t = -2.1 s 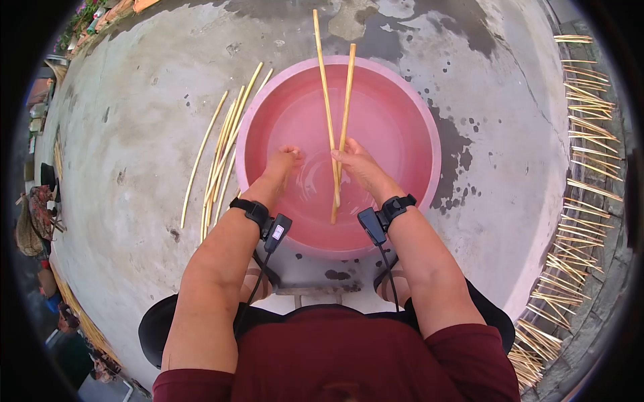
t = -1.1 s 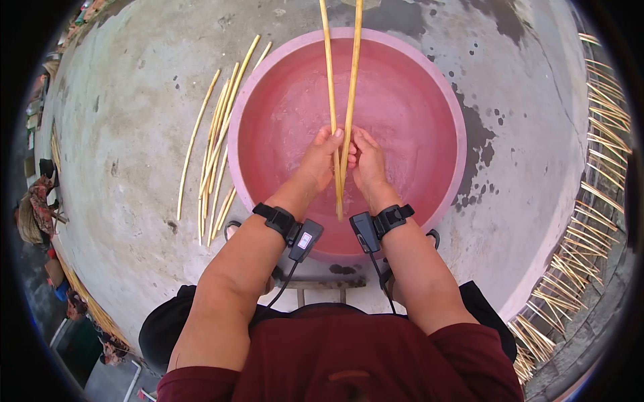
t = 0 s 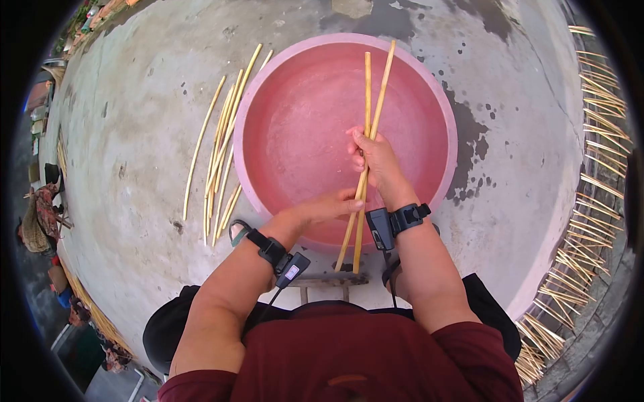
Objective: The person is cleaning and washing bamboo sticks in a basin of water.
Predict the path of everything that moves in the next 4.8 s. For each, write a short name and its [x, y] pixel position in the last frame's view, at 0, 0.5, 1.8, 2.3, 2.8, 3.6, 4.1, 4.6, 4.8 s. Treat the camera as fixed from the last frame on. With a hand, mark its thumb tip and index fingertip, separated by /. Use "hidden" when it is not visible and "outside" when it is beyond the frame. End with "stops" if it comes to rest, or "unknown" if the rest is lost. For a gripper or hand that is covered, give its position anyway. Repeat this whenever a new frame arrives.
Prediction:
pair of bamboo sticks: [366, 161] [354, 173] [529, 245] [448, 278] [412, 277] [428, 341] [483, 291] [503, 316] [497, 310]
left hand: [362, 196]/[366, 198] [320, 126]/[328, 125] [433, 201]/[456, 171] [407, 265]/[421, 244] [400, 238]/[417, 215] [458, 266]/[463, 258] [442, 279]/[441, 275] [446, 325]/[458, 302] [433, 312]/[433, 301]
right hand: [355, 136]/[351, 133] [415, 140]/[410, 137] [541, 213]/[472, 116] [440, 290]/[451, 255] [475, 253]/[492, 209] [500, 273]/[470, 244] [546, 208]/[512, 193] [600, 179]/[569, 185] [601, 171]/[570, 177]

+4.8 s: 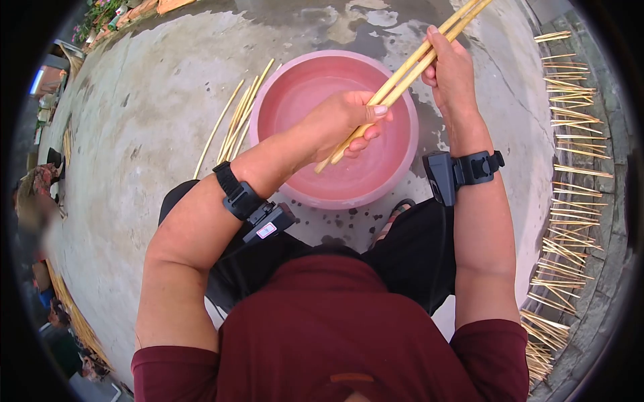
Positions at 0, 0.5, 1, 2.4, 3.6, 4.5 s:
pair of bamboo sticks: [404, 78] [413, 79] [463, 75] [401, 62] [319, 49] [304, 49]
left hand: [385, 113]/[386, 119] [382, 117]/[380, 128] [336, 132]/[339, 139] [361, 129]/[371, 132] [330, 43]/[328, 34] [316, 34]/[324, 41]
right hand: [433, 30]/[426, 43] [451, 39]/[433, 44] [516, 48]/[500, 51] [430, 34]/[413, 28] [343, 93]/[331, 94] [357, 97]/[362, 111]

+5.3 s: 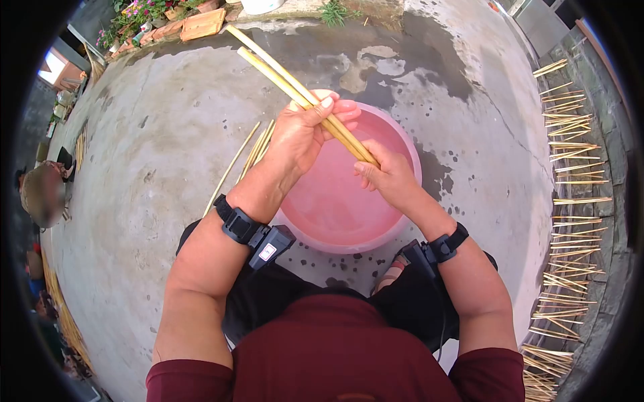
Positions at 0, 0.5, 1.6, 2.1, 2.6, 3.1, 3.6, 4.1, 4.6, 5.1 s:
pair of bamboo sticks: [324, 117] [317, 118] [321, 127] [298, 116] [326, 124] [326, 114] [349, 128] [324, 115] [351, 134] [416, 144]
left hand: [330, 100]/[335, 95] [305, 81]/[311, 67] [309, 88]/[310, 90] [271, 74]/[277, 76] [341, 120]/[344, 126] [338, 113]/[343, 115] [370, 147]/[371, 140] [322, 91]/[328, 97] [367, 147]/[366, 151] [340, 177]/[341, 172]
right hand: [361, 158]/[354, 158] [366, 163]/[353, 169] [355, 169]/[355, 187] [359, 176]/[342, 183] [379, 152]/[351, 166] [377, 176]/[360, 168] [375, 177]/[361, 182] [379, 180]/[378, 186] [379, 165]/[379, 141] [456, 117]/[447, 123]

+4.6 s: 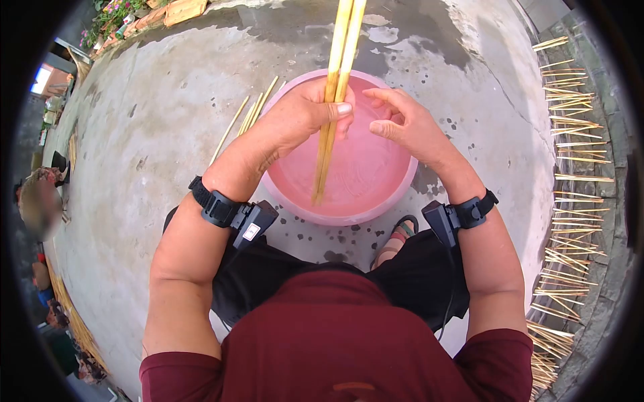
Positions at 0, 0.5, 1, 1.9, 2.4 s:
pair of bamboo sticks: [335, 92] [409, 102] [467, 86] [467, 156] [585, 159]
left hand: [354, 106]/[352, 111] [328, 143]/[329, 137] [259, 61]/[231, 47] [439, 195]/[440, 181] [545, 117]/[473, 20]
right hand: [370, 127]/[369, 101] [453, 73]/[443, 79] [532, 96]/[519, 92] [474, 198]/[473, 166] [565, 216]/[565, 203]

